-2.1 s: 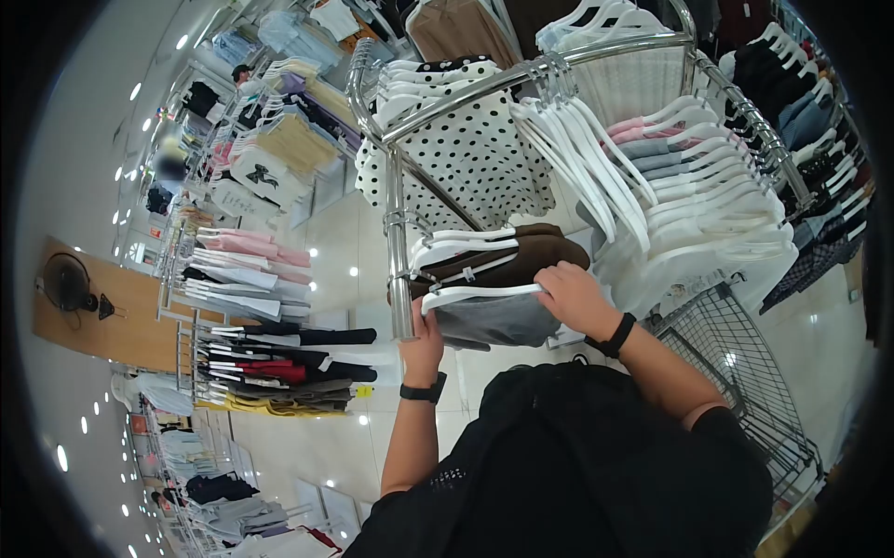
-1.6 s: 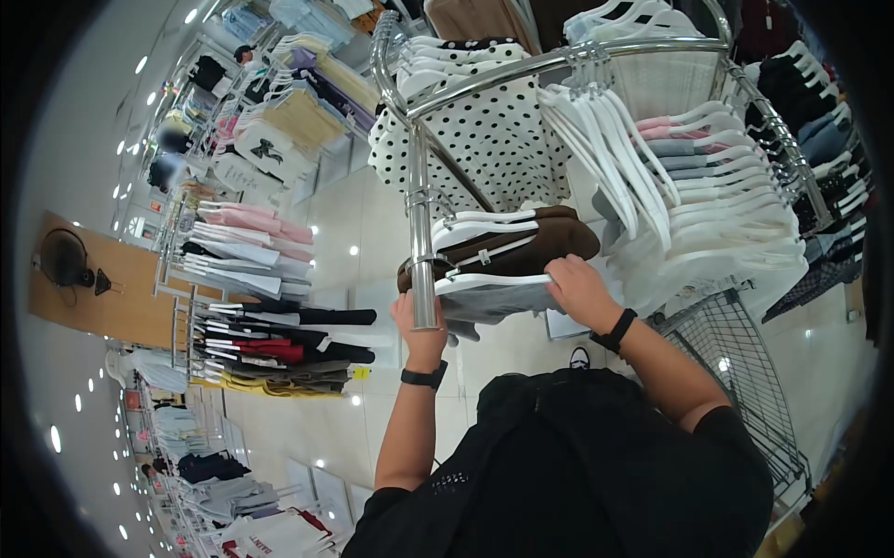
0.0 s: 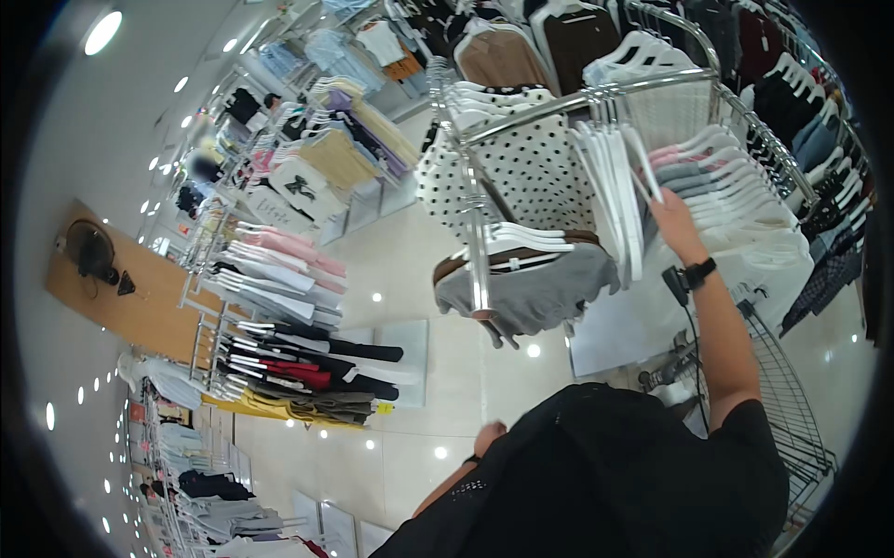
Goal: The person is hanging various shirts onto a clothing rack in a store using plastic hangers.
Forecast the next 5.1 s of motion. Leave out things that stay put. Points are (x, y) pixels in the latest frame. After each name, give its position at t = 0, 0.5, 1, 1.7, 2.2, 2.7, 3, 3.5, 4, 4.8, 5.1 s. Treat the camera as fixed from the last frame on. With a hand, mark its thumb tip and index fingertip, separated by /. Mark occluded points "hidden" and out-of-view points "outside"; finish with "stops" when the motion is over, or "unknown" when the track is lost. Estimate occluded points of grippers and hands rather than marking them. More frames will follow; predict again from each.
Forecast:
white plastic hanger: (640, 160) (681, 230) (666, 479) (690, 547) (731, 550) hidden (788, 507) (701, 515) outside outside outside
gray T-shirt: hidden hidden (686, 438) (686, 438) (693, 441) (738, 464) (712, 525) outside outside outside outside
left hand: (504, 427)/(503, 427) (502, 467)/(500, 456) (504, 474)/(508, 473) (645, 459)/(643, 455) (706, 430)/(704, 415) (738, 461)/(734, 467) (704, 549)/(695, 546) outside outside outside outside
right hand: (654, 199)/(653, 198) (688, 292)/(687, 290) (698, 474)/(703, 467) (677, 538)/(675, 535) (707, 548)/(704, 541) (766, 516)/(766, 509) (752, 488)/(753, 471) (660, 514)/(659, 497) (617, 545)/(613, 534) outside outside

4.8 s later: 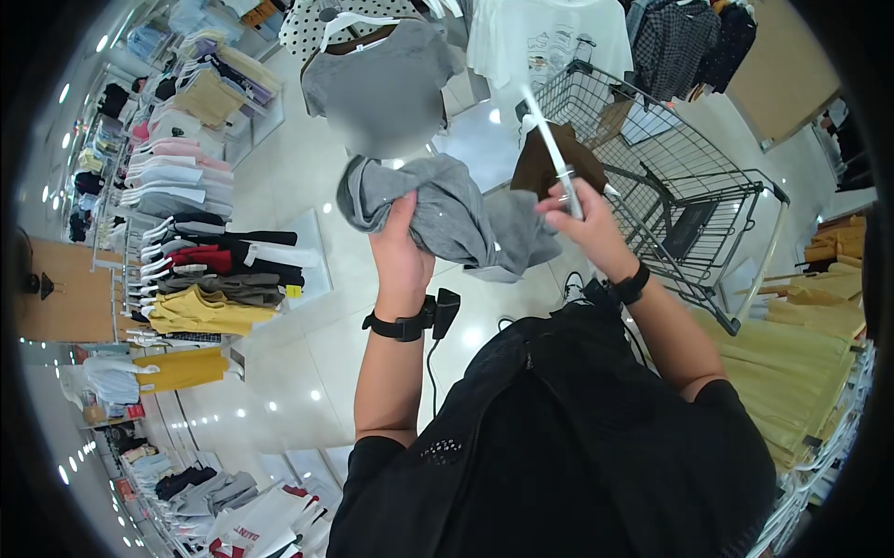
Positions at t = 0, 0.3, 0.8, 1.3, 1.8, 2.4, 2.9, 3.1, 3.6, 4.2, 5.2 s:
white plastic hanger: (556, 160) (553, 177) (579, 150) (629, 148) (667, 141) (646, 184) (622, 144) (591, 114) (592, 200) (637, 123) (692, 134)
gray T-shirt: (450, 212) (459, 208) (483, 229) (639, 243) (675, 229) (617, 246) (561, 268) (555, 254) (547, 238) (563, 179) (664, 254)
left hand: (405, 188)/(402, 165) (453, 192)/(444, 163) (400, 235)/(404, 207) (591, 280)/(585, 244) (674, 211)/(667, 199) (614, 261)/(597, 255) (574, 269)/(582, 269) (559, 274)/(566, 272) (495, 248)/(499, 239) (475, 169)/(470, 151) (585, 147)/(570, 103)
right hand: (548, 213)/(550, 192) (521, 250)/(526, 211) (591, 199)/(592, 192) (667, 190)/(658, 184) (690, 182)/(681, 179) (673, 219)/(669, 205) (673, 139)/(647, 154) (644, 133)/(633, 151) (645, 152)/(634, 183) (649, 94)/(638, 104) (705, 84)/(682, 109)

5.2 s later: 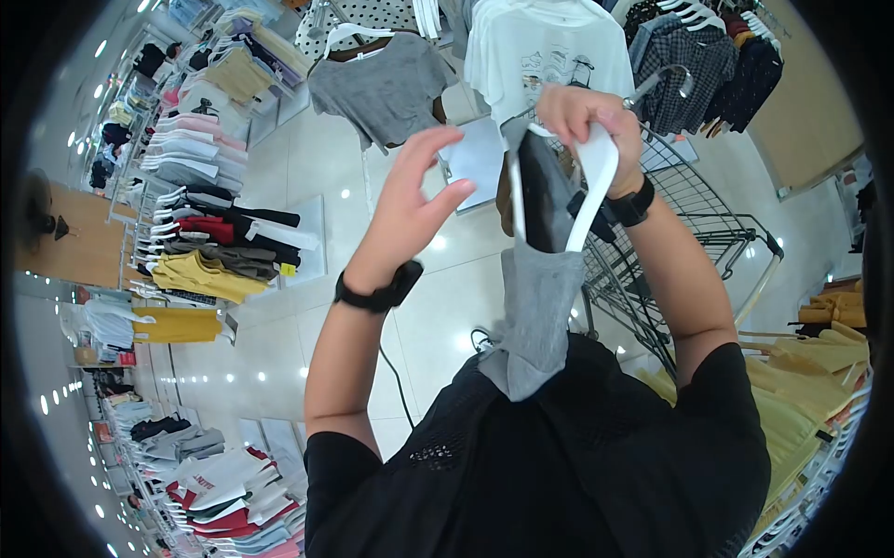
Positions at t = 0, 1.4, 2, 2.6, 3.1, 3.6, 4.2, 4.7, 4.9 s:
white plastic hanger: (590, 167) (371, 49) (501, 158) (635, 230) (570, 261) (566, 212) (607, 198) (659, 177) (648, 161)
gray T-shirt: (538, 293) (411, 151) (502, 230) (488, 274) (464, 262) (463, 239) (472, 215) (496, 256) (510, 257)
left hand: (467, 180)/(464, 136) (327, 118)/(323, 123) (448, 207)/(435, 193) (436, 279)/(430, 272) (439, 237)/(434, 241) (413, 204)/(411, 216) (417, 166)/(422, 180) (460, 181)/(455, 193) (470, 189)/(463, 201)
right hand: (606, 108)/(588, 139) (563, 88)/(548, 55) (530, 116)/(534, 138) (652, 167)/(634, 193) (579, 217)/(572, 229) (585, 201)/(577, 188) (634, 180)/(629, 193) (679, 171)/(664, 188) (663, 147)/(649, 170)

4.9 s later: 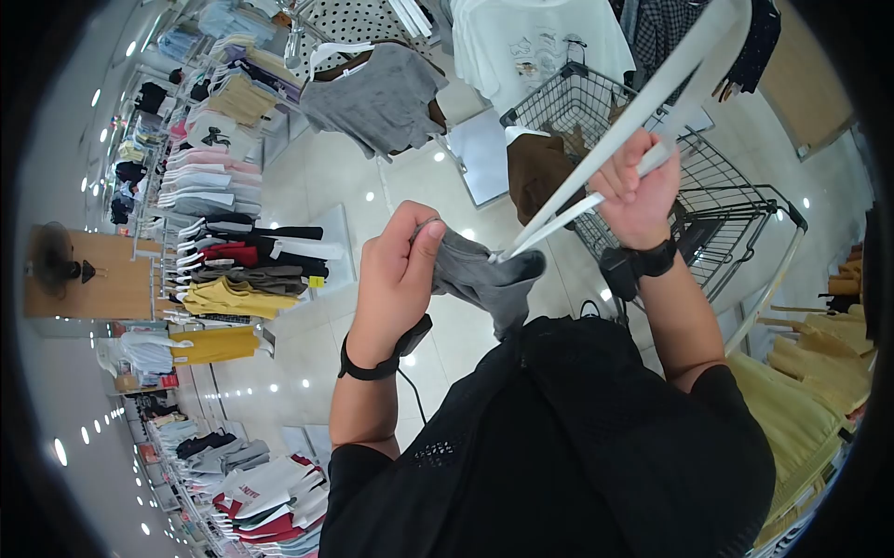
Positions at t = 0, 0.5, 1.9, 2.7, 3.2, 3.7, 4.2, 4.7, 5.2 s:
white plastic hanger: (636, 151) (519, 240) (360, 263) (367, 159) (381, 156) (362, 114) (338, 97) (346, 90) (338, 72)
gray T-shirt: (486, 279) (446, 273) (364, 282) (337, 195) (392, 154) (370, 121) (333, 110) (339, 107) (334, 113)
left hand: (435, 216)/(434, 227) (355, 245)/(357, 250) (326, 300)/(326, 298) (332, 184)/(330, 180) (325, 149)/(324, 144) (338, 132)/(337, 128) (304, 111)/(303, 106) (311, 104)/(312, 99) (310, 90)/(309, 91)
right hand: (652, 132)/(637, 162) (573, 200)/(563, 230) (430, 238)/(424, 215) (435, 195)/(436, 201) (439, 149)/(437, 148) (389, 97)/(391, 90) (379, 85)/(374, 81) (376, 79)/(386, 78) (373, 74)/(376, 65)

